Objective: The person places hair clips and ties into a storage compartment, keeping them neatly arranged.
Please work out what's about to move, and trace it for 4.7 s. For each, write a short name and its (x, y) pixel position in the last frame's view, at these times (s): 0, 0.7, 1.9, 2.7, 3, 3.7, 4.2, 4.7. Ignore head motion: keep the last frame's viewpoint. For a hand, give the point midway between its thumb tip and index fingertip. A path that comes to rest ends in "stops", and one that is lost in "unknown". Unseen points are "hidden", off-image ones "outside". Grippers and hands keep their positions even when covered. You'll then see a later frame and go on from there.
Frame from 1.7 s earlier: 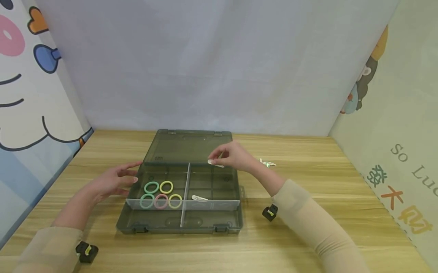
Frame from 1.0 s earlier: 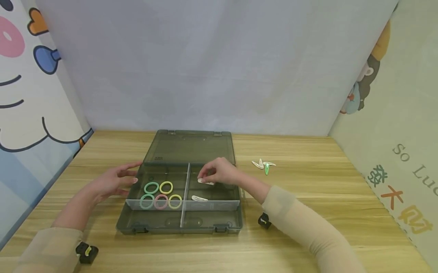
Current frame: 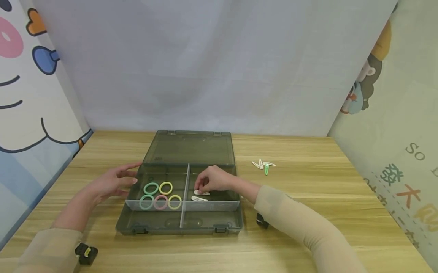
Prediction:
right hand: (196, 189) (195, 187) (222, 170) (249, 163) (254, 162) (259, 167) stops

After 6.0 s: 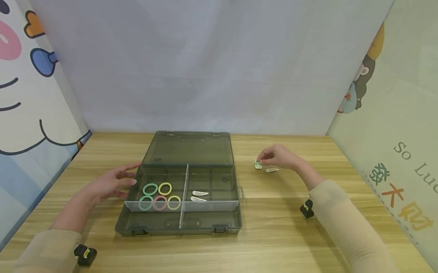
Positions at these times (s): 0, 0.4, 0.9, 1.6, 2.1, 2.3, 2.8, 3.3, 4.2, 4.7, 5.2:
green hair clip: (259, 163) (254, 159) (244, 156) (227, 155) (212, 160) (207, 165) (199, 179) (199, 187) stops
right hand: (254, 162) (248, 158) (239, 155) (224, 154) (209, 158) (204, 163) (197, 176) (196, 184) (197, 182) (204, 173) (220, 167)

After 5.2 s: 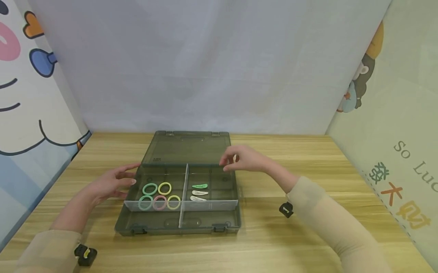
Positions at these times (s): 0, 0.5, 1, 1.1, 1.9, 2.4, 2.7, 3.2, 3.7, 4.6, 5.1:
white hair clip: (272, 169) (272, 169) (272, 169) (272, 169) (271, 169) (271, 169) (271, 168) (270, 166) (265, 164) (250, 159) (240, 164)
right hand: (220, 166) (239, 160) (254, 161) (256, 161) (264, 168) (264, 168) (264, 166) (262, 165) (258, 162) (244, 158) (234, 162)

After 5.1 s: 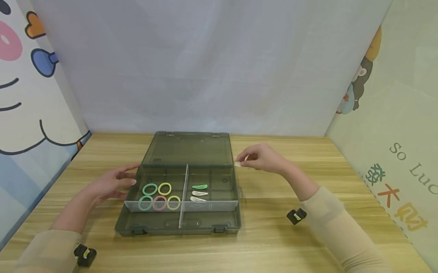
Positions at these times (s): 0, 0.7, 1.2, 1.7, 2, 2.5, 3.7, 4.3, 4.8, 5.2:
white hair clip: (240, 165) (224, 184) (218, 191) (218, 197) stops
right hand: (234, 163) (219, 181) (214, 187) (213, 193) (214, 195) (213, 194) (227, 174) (244, 161) (251, 158) (253, 162)

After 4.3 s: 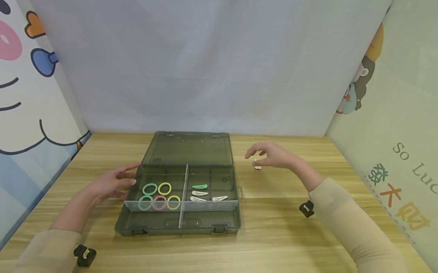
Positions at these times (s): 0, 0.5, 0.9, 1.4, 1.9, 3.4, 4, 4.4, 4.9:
white hair clip: (260, 167) (260, 167) (260, 167) (260, 165) (259, 166) (255, 163) (246, 160) (234, 165) (221, 178)
right hand: (245, 161) (251, 158) (253, 162) (253, 165) (254, 167) (248, 161) (241, 159) (230, 162) (216, 174)

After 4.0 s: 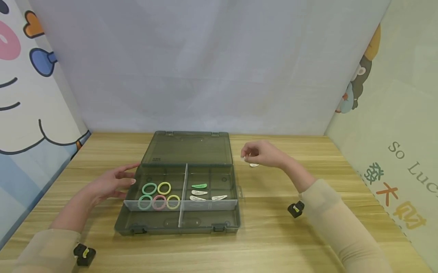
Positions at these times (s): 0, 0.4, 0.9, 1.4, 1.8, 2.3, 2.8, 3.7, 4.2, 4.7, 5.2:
white hair clip: (246, 159) (234, 164) (221, 177) (218, 187) (218, 191) stops
right hand: (240, 158) (229, 161) (216, 173) (212, 183) (213, 186) (212, 188) (212, 187) (227, 175) (239, 165) (246, 161) (249, 161)

